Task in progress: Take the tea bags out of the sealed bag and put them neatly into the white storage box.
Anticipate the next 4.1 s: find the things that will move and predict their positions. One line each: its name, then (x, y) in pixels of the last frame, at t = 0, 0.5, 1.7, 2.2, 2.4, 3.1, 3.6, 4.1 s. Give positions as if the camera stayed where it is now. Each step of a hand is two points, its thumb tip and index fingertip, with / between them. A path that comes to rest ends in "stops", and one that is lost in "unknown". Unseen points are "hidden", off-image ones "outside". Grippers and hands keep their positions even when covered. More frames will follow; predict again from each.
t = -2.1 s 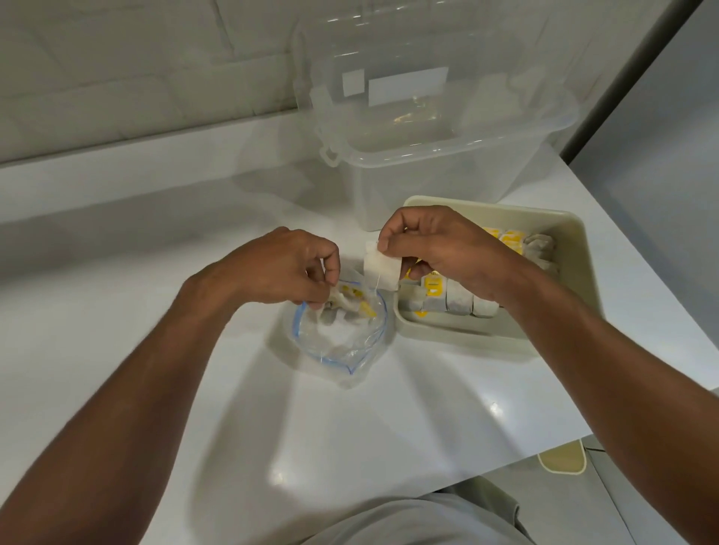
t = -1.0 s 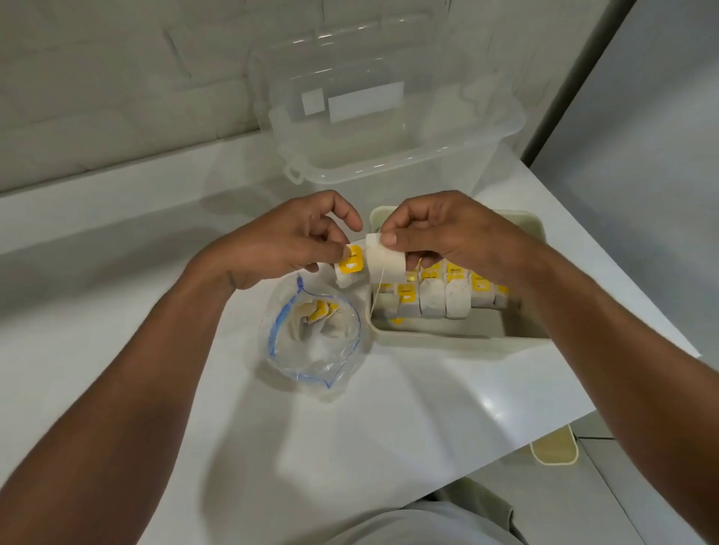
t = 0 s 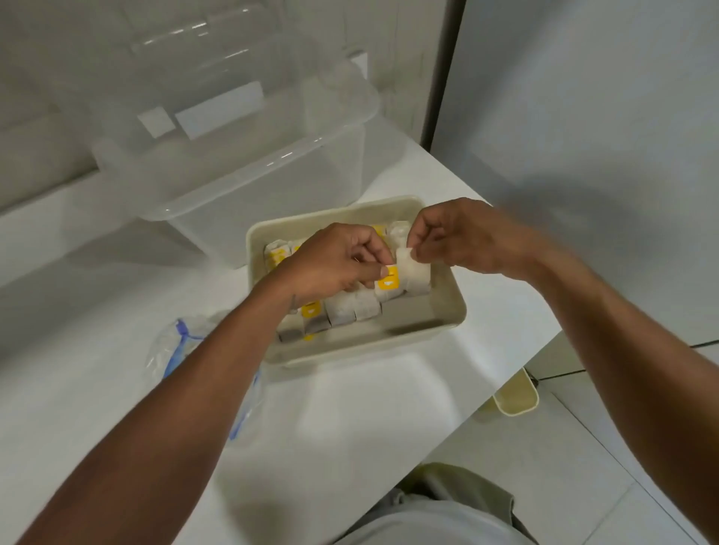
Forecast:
clear zip bag with blue seal: (185, 365) (185, 365) (185, 365) (185, 365) (185, 365) (185, 365) (202, 376) (184, 370)
white tea bag with dangling tag: (413, 271) (409, 285) (417, 288) hidden hidden hidden (394, 292) (394, 292)
left hand: (385, 272)/(387, 266) (378, 285)/(389, 279) (392, 272)/(389, 266) (391, 294)/(368, 267) (384, 288)/(361, 267) (281, 305)/(263, 305) (196, 364)/(220, 318) (201, 375)/(204, 341)
right hand: (412, 254)/(412, 253) (413, 260)/(396, 259) (405, 250)/(414, 256) (404, 270)/(408, 273) (389, 277)/(391, 272) (300, 311)/(311, 305) (231, 328)/(216, 331) (226, 345)/(244, 341)

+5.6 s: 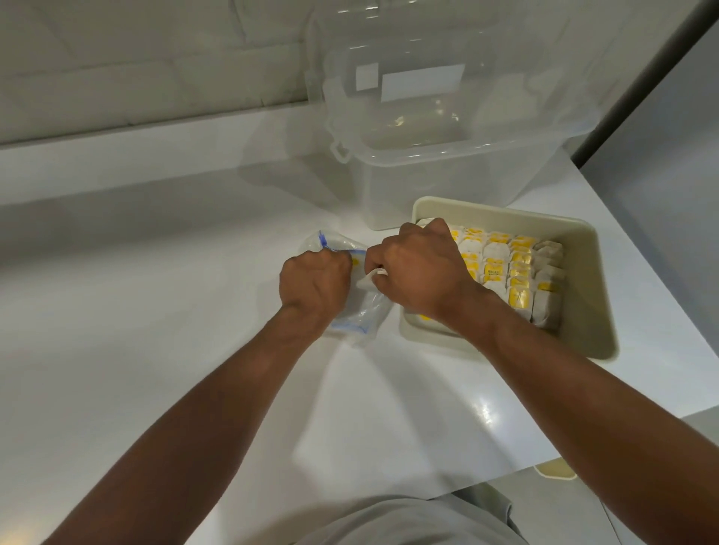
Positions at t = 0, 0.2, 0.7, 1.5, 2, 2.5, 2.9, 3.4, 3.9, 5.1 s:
clear zip bag with blue seal: (351, 294) (351, 290) (360, 282) stops
tea bag with yellow tag: hidden hidden (352, 272) (336, 263) (336, 247) (342, 261) (366, 245) (421, 264) (431, 290) (421, 299)
plain white tea bag: (371, 278) (368, 278) (368, 282) (368, 279) (355, 279) (362, 270) (387, 257) (448, 268) (456, 297) (442, 311)
left hand: (336, 276)/(332, 282) (328, 299)/(326, 290) (340, 265)/(349, 261) (337, 254)/(351, 246) (338, 239)/(345, 237) (344, 252)/(346, 247) (364, 236)/(366, 232) (420, 258)/(423, 249) (434, 272)/(444, 273) (433, 274)/(430, 269)
right hand: (377, 264)/(370, 263) (376, 264)/(372, 264) (379, 266)/(370, 270) (381, 263)/(374, 258) (367, 273)/(359, 267) (367, 261)/(367, 255) (390, 249)/(389, 242) (454, 263)/(453, 257) (457, 289)/(456, 281) (439, 303)/(447, 290)

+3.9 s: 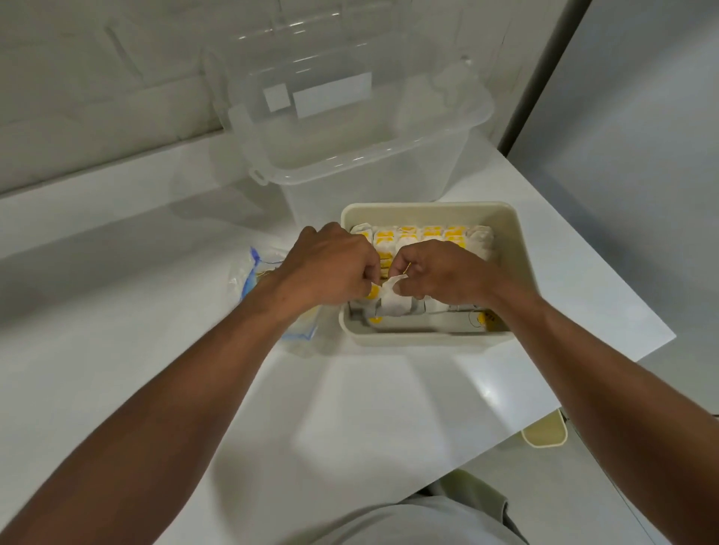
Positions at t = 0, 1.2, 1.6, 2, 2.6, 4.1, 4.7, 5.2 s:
clear zip bag with blue seal: (270, 290) (270, 290) (270, 290) (270, 290) (270, 290) (270, 290) (250, 334) (243, 336)
tea bag with yellow tag: (368, 294) (364, 304) (362, 301) (362, 308) (365, 314) (355, 305) hidden hidden
plain white tea bag: (395, 297) (389, 312) (389, 308) (388, 308) (389, 302) (381, 306) hidden hidden
left hand: (367, 277)/(379, 276) (370, 278)/(368, 273) (366, 253)/(364, 263) (367, 292)/(359, 273) (361, 283)/(359, 268) (321, 262)/(327, 250) (285, 338)/(260, 311) (281, 305)/(271, 296)
right hand: (394, 289)/(392, 282) (384, 304)/(391, 290) (383, 298)/(388, 285) (384, 310)/(398, 279) (385, 312)/(399, 274) (365, 265)/(373, 256) (297, 303)/(294, 302) (297, 302)/(294, 301)

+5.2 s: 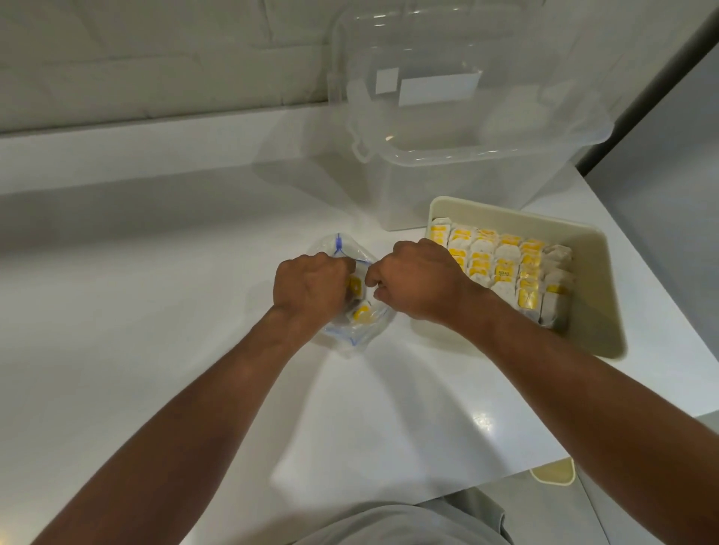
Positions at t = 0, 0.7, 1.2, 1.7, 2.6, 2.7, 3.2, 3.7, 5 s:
tea bag with yellow tag: (362, 314) (362, 314) (366, 310) (365, 307) (349, 281) (349, 282) (345, 270) (344, 273) (392, 251)
tea bag with yellow tag: (354, 288) (361, 284) (371, 275) (370, 269) (379, 261) (376, 266) (360, 301) (376, 270) (420, 260)
left hand: (355, 281)/(344, 271) (355, 280)/(355, 273) (365, 299)/(345, 298) (365, 298)/(356, 301) (344, 272)/(355, 273) (349, 277)/(353, 270) (343, 254)/(338, 261) (348, 258)/(344, 260) (391, 232)/(393, 233)
right hand: (377, 281)/(370, 280) (361, 284)/(368, 273) (381, 273)/(379, 267) (378, 269)/(381, 263) (384, 268)/(378, 252) (381, 272)/(370, 251) (362, 298)/(365, 294) (374, 272)/(386, 272) (414, 263)/(421, 259)

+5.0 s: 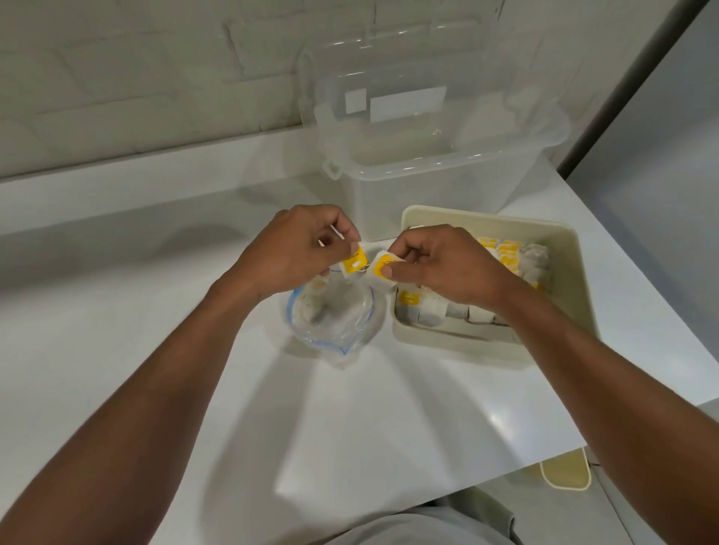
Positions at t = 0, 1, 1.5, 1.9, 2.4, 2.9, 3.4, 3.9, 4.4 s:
tea bag with yellow tag: (355, 262) (459, 317) (458, 308) stops
tea bag with yellow tag: (383, 269) (486, 322) (483, 312) (481, 312) (483, 307) (485, 308) (482, 306) hidden hidden
left hand: (355, 244)/(356, 245) (461, 302)/(471, 298) (461, 290)/(469, 282) (460, 311)/(449, 290) (461, 311)/(448, 289) (465, 316)/(447, 288) (461, 307)/(456, 285) (464, 303)/(458, 281) (367, 280)/(373, 275)
right hand: (381, 272)/(387, 267) (484, 320)/(493, 316) (477, 301)/(480, 290) (481, 327)/(490, 314) (479, 321)/(494, 309) (481, 320)/(498, 307) (479, 314)/(494, 303) (466, 307)/(481, 306) (416, 290)/(426, 289)

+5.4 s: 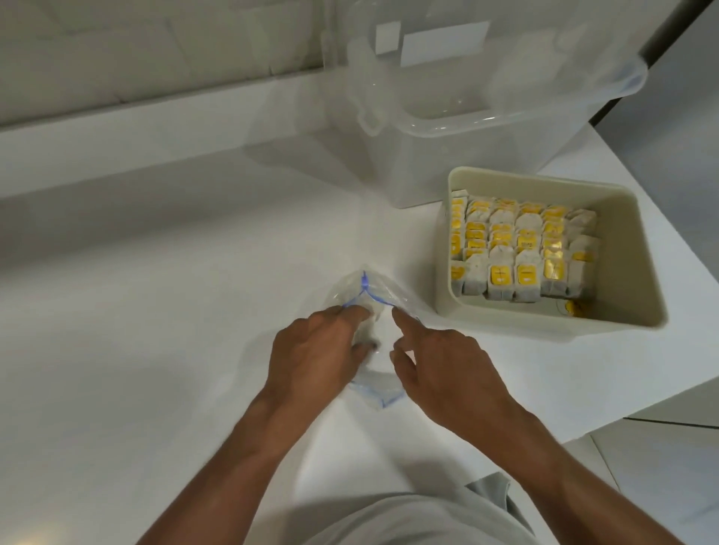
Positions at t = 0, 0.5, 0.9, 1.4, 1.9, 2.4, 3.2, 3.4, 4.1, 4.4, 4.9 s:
clear zip bag with blue seal: (376, 343) (379, 327) (381, 318) (371, 321) stops
tea bag with yellow tag: hidden hidden hidden (370, 308) (391, 299) (393, 296) (385, 308) (377, 314) (384, 270) (384, 274) (433, 272)
plain white tea bag: hidden hidden hidden hidden hidden (364, 303) (362, 286) (362, 289) (364, 275) (363, 260) (400, 263)
left hand: (376, 334)/(368, 305) (356, 308)/(355, 306) (365, 301)/(359, 301) (373, 285)/(373, 298) (373, 322)/(353, 304) (362, 305)/(360, 301) (362, 284)/(356, 288) (359, 281)/(358, 276) (362, 261)/(360, 266) (358, 253)/(357, 258) (398, 251)/(400, 250)
right hand: (390, 343)/(387, 302) (396, 325)/(389, 295) (394, 317)/(392, 283) (381, 308)/(379, 279) (394, 298)/(402, 307) (395, 298)/(403, 315) (387, 302)/(391, 303) (377, 308)/(382, 309) (383, 259)/(386, 257) (388, 265)/(390, 262) (430, 264)/(431, 256)

